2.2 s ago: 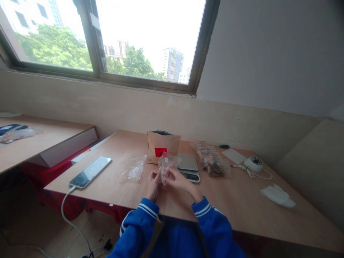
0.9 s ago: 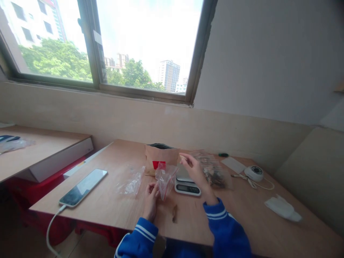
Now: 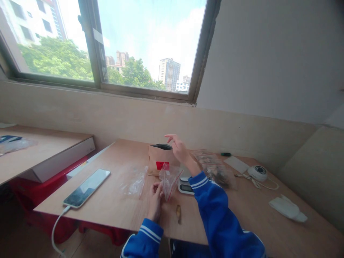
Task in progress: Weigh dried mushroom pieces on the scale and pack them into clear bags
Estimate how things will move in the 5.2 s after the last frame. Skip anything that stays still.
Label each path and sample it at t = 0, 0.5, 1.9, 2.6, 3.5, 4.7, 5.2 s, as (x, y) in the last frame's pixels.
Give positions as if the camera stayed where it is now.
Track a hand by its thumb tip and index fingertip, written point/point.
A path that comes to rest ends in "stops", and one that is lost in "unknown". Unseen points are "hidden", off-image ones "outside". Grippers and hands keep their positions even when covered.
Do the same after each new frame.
clear zip bag: (169, 180) (169, 182) (177, 181) (177, 200) (132, 177) (133, 181) (133, 181)
clear zip bag of dried mushrooms: (216, 171) (216, 171) (216, 171) (216, 171) (229, 182) (173, 194) (167, 186)
left hand: (162, 184)/(161, 186) (163, 184)/(161, 186) (168, 185)/(165, 186) (169, 186)/(166, 187) (141, 182)/(141, 176) (179, 193)/(177, 198) (176, 189)/(172, 199)
right hand: (172, 141)/(164, 137) (178, 155)/(173, 149) (181, 177)/(183, 174) (187, 186)/(185, 189) (236, 187)/(235, 183) (178, 196)/(176, 197) (173, 196)/(174, 193)

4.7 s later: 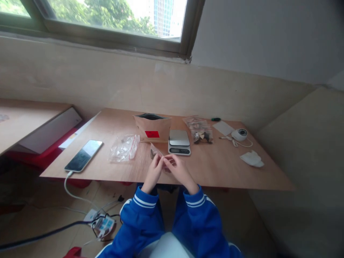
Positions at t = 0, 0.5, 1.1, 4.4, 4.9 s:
clear zip bag of dried mushrooms: (160, 158) (155, 152) (158, 155) (155, 149) (153, 151)
left hand: (165, 157)/(164, 160) (163, 153)/(160, 161) (165, 157)/(165, 164) (150, 154)/(150, 145) (150, 151)/(152, 149)
right hand: (164, 159)/(163, 159) (160, 159)/(161, 156) (168, 156)/(168, 159) (157, 126)/(150, 122) (152, 159)/(149, 142)

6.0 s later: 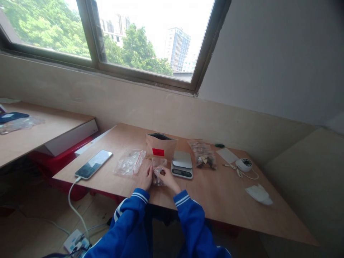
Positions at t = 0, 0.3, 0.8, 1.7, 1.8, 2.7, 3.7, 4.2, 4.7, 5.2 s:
brown paper pouch with red label: (160, 147) (160, 147) (160, 147) (160, 147) (160, 147) (160, 147) (154, 153) (159, 149) stops
small dried mushroom piece: (162, 172) (167, 173) (173, 128) (159, 134) hidden hidden hidden hidden hidden hidden
right hand: (154, 172)/(154, 169) (160, 172)/(160, 169) (170, 130)/(169, 128) (159, 137)/(153, 136) (158, 139)/(151, 138) (169, 143)/(164, 136) (163, 149)/(162, 149) unknown

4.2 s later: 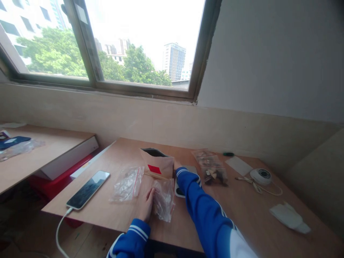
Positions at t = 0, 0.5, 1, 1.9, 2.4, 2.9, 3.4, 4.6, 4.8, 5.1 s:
clear zip bag of dried mushrooms: (164, 199) (164, 200) (163, 196) (159, 197) (162, 199) (164, 202) (163, 203) (161, 202) (164, 207) (154, 215)

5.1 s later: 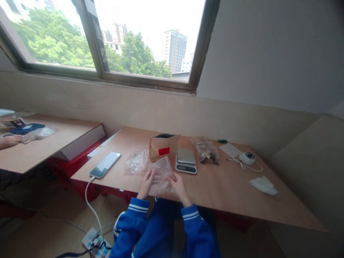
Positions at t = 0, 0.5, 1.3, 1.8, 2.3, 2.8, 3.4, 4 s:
clear zip bag of dried mushrooms: (161, 176) (137, 164) (138, 161) stops
clear zip bag of dried mushrooms: (206, 150) (206, 150) (208, 153) (188, 181) (167, 176) (167, 180) (168, 177) (182, 165)
left hand: (155, 170)/(156, 171) (129, 156)/(131, 158) (141, 160)/(142, 157) (185, 182)/(183, 178) (172, 176)/(173, 180) (172, 178)/(171, 184) (173, 176)/(172, 184) (173, 175)/(175, 175)
right hand: (166, 176)/(167, 177) (181, 173)/(179, 171) (206, 162)/(207, 162) (199, 175)/(200, 169) (171, 180)/(168, 178) (171, 181)/(169, 184) (173, 179)/(174, 183) (191, 155)/(193, 158)

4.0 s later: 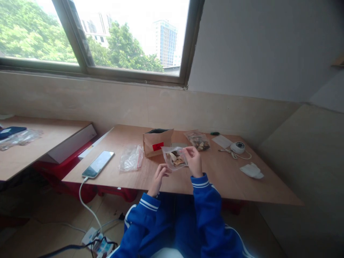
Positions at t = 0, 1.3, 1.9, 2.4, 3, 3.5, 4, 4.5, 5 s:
clear zip bag of dried mushrooms: (175, 158) (161, 160) (162, 159) (162, 159) (163, 159) (161, 159) (165, 162) (165, 160) (164, 158)
handful of dried mushroom pieces: (175, 158) (172, 155) (164, 120) (158, 125) hidden hidden hidden hidden hidden
left hand: (167, 169)/(170, 168) (164, 163)/(165, 163) (163, 162)/(164, 161) (163, 162)/(165, 161) (163, 162)/(165, 162) (166, 166)/(164, 163) (166, 167)/(164, 163) (166, 166)/(164, 163) (163, 164)/(162, 165)
right hand: (184, 148)/(186, 150) (169, 157)/(167, 153) (162, 117)/(162, 114) (155, 127)/(152, 124) (150, 132)/(148, 129) (171, 158)/(167, 158) (165, 170)/(162, 165) (164, 166)/(164, 157) (169, 158)/(168, 156)

